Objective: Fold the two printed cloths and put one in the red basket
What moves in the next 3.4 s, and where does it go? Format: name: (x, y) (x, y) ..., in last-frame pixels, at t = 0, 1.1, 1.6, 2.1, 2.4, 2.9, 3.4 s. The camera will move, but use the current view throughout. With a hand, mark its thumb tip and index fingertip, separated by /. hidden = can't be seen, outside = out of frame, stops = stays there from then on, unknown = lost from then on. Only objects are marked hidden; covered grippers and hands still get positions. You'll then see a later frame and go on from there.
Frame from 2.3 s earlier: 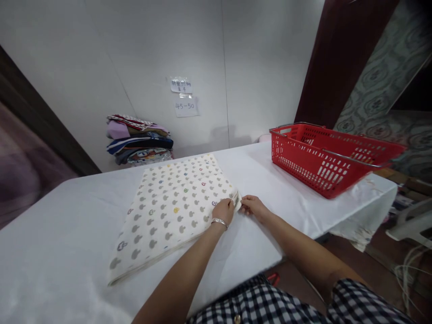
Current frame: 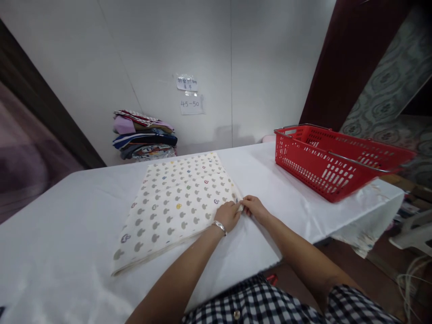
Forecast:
cream mushroom-print cloth: (179, 198) (187, 196) (185, 197) (190, 197) (187, 198) (185, 198) (183, 200)
left hand: (239, 211)/(239, 208) (199, 220)/(196, 210) (196, 238)/(198, 233) (170, 246)/(173, 243) (121, 281)/(120, 266) (109, 282)/(114, 273) (90, 293)/(95, 292)
right hand: (240, 201)/(243, 204) (248, 207)/(247, 198) (247, 209)/(243, 204) (250, 211)/(249, 211) (251, 210)/(249, 210) (249, 212)/(247, 212) (248, 220)/(246, 223)

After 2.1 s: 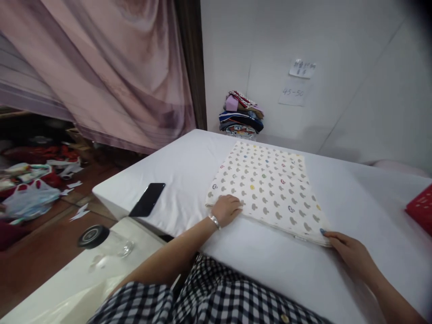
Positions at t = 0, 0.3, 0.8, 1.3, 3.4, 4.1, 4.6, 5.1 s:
cream mushroom-print cloth: (267, 182) (265, 181) (264, 180) (262, 181) (259, 182) (258, 181) (252, 188) (284, 187)
left hand: (241, 210)/(242, 209) (208, 208)/(209, 198) (202, 203)/(205, 200) (194, 202)/(196, 203) (214, 186)/(205, 180) (213, 184)/(205, 182) unknown
right hand: (329, 237)/(324, 236) (330, 237)/(325, 234) (327, 238)/(321, 235) (322, 245)/(314, 244) (304, 191)/(310, 184) (300, 171)/(307, 171) (302, 163)/(310, 161) (369, 214)/(384, 214)

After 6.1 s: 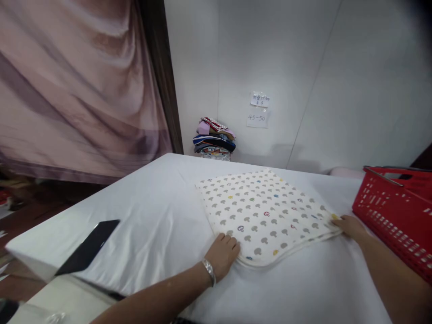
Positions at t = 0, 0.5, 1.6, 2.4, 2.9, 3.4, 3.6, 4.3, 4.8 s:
cream mushroom-print cloth: (260, 209) (257, 221) (248, 227) (249, 219) (250, 219) (252, 216) (251, 214) stops
left hand: (235, 253)/(238, 252) (187, 251)/(195, 254) unknown

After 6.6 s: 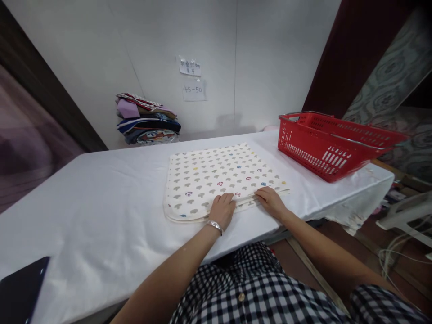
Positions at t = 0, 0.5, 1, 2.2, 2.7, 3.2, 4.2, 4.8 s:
right hand: (257, 196)/(253, 195) (256, 199)/(250, 196) (257, 201)/(252, 200) (259, 198)/(254, 195) (260, 204)/(254, 204) (261, 205)/(254, 203) (270, 191)/(264, 188) (272, 194)/(264, 191)

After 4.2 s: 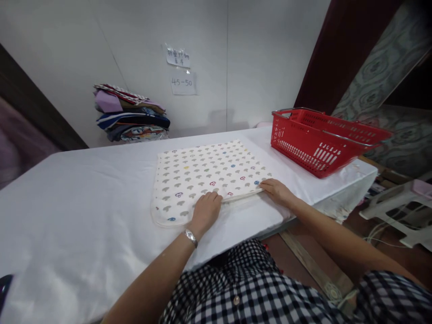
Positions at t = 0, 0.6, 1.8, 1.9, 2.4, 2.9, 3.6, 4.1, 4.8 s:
right hand: (263, 189)/(257, 187) (265, 193)/(258, 190) (236, 203)/(233, 203) (236, 205)/(233, 205) (237, 212)/(235, 212) (215, 212)/(212, 207) (204, 215)/(197, 210) (204, 242)/(196, 241) (261, 201)/(255, 201)

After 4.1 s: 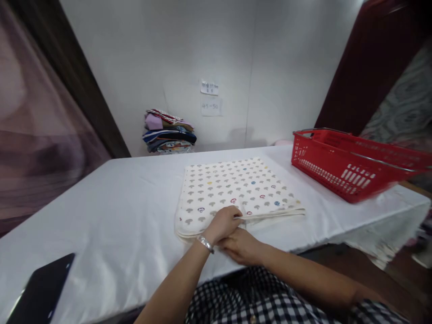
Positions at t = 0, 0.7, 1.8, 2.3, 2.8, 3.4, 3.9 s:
left hand: (239, 220)/(242, 218) (241, 222)/(242, 222) (241, 223)/(243, 222) (242, 226)/(243, 229) (241, 228)/(244, 231) (242, 229)/(243, 232) (244, 232)/(245, 231)
right hand: (225, 251)/(217, 249) (283, 219)/(276, 218) (284, 212)/(283, 217) (294, 222)/(290, 225) (309, 207)/(307, 210) (301, 212)/(310, 216) (301, 213)/(307, 213)

